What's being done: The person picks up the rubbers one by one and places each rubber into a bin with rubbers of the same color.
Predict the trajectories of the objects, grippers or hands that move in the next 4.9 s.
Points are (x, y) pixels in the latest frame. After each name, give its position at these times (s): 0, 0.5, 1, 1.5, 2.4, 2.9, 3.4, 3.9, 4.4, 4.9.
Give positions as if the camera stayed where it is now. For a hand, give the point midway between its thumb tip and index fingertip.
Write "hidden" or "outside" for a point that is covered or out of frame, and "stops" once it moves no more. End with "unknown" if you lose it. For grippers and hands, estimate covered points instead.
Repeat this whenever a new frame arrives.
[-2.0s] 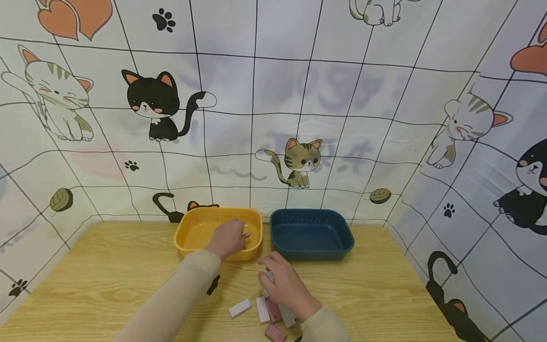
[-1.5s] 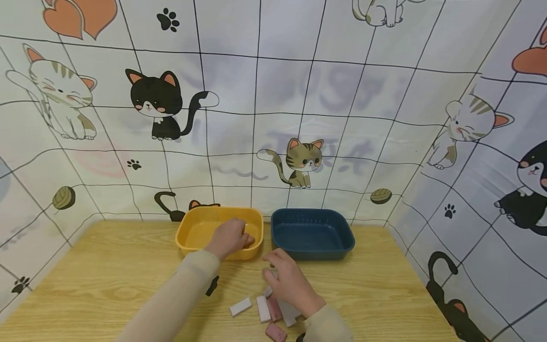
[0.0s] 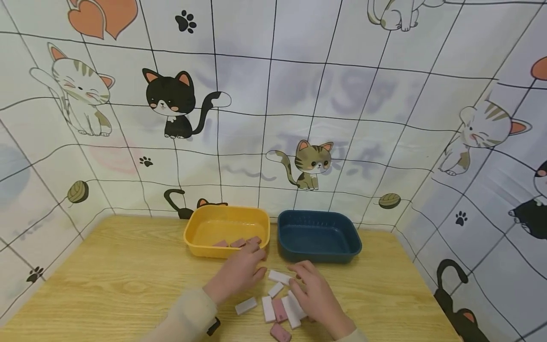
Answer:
left hand: (268, 265) (277, 283) (282, 297) (283, 305) (282, 312) (281, 312) (280, 312) (280, 310) (278, 305) (277, 301)
right hand: (292, 274) (297, 279) (300, 284) (301, 288) (299, 293) stops

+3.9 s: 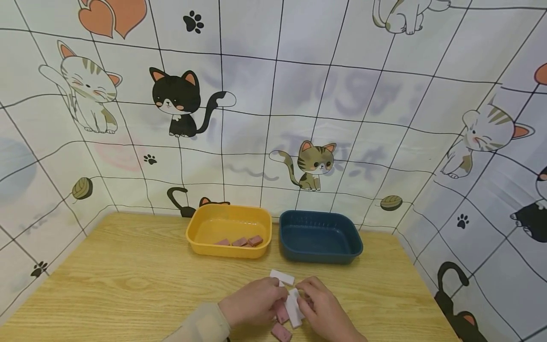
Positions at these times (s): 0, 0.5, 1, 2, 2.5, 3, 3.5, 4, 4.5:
pink rubber: (281, 312) (280, 308) (277, 300) (268, 279) (262, 269) (255, 258) (247, 249) (234, 240) (222, 232)
left hand: (282, 309) (279, 304) (278, 300) (267, 283) (263, 273) (256, 264) (247, 256) (234, 245) (225, 235)
right hand: (300, 293) (298, 293) (296, 292) (289, 287) (281, 281) (276, 277) (273, 274) (264, 263) (264, 262)

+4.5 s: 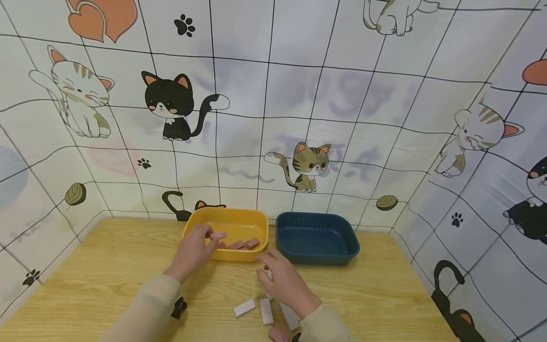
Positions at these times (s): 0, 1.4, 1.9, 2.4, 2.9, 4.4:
pink rubber: (218, 235) hidden hidden hidden (206, 244) (206, 244)
left hand: (221, 238) (217, 236) (229, 242) (240, 252) (247, 258) (276, 311)
right hand: (260, 265) (266, 267) (268, 268) (271, 270) (274, 272) (285, 285)

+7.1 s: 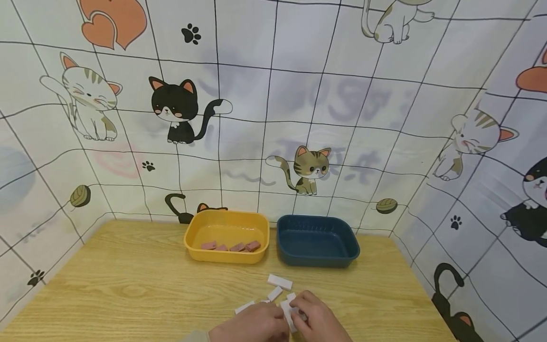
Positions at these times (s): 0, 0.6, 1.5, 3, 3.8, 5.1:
pink rubber: hidden (274, 310) (247, 268) (236, 237) (238, 236) hidden
left hand: outside (280, 315) (252, 271) (243, 243) (242, 238) (261, 252)
right hand: (293, 311) (290, 307) (283, 296) (278, 283) (279, 281) (287, 280)

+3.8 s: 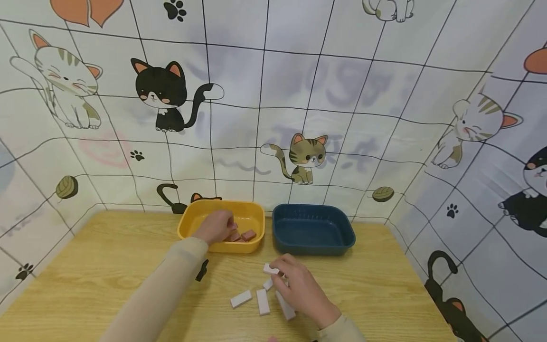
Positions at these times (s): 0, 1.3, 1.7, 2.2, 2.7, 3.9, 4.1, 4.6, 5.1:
left hand: (237, 229) (256, 243) (259, 257) (262, 274) (268, 301) (275, 341) outside stops
right hand: (274, 272) (282, 272) (285, 275) (290, 279) (293, 283) (289, 295) stops

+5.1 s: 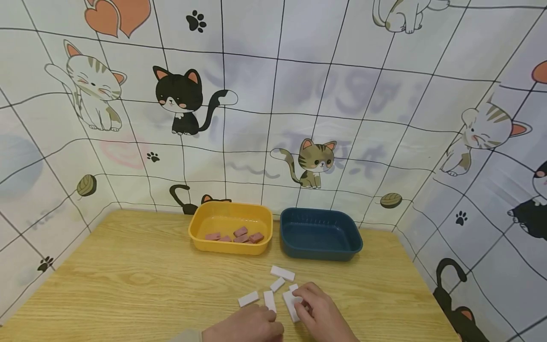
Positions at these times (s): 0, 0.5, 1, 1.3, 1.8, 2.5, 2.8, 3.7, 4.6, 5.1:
pink rubber: hidden (272, 326) (268, 305) (265, 294) (258, 277) (246, 251) (242, 241) (233, 228) (230, 229) hidden
left hand: outside (280, 329) (272, 307) (268, 298) (260, 282) (253, 252) (245, 243) (234, 232) stops
right hand: (295, 300) (295, 297) (290, 296) (288, 294) (282, 287) (276, 277) (275, 274) (274, 270) stops

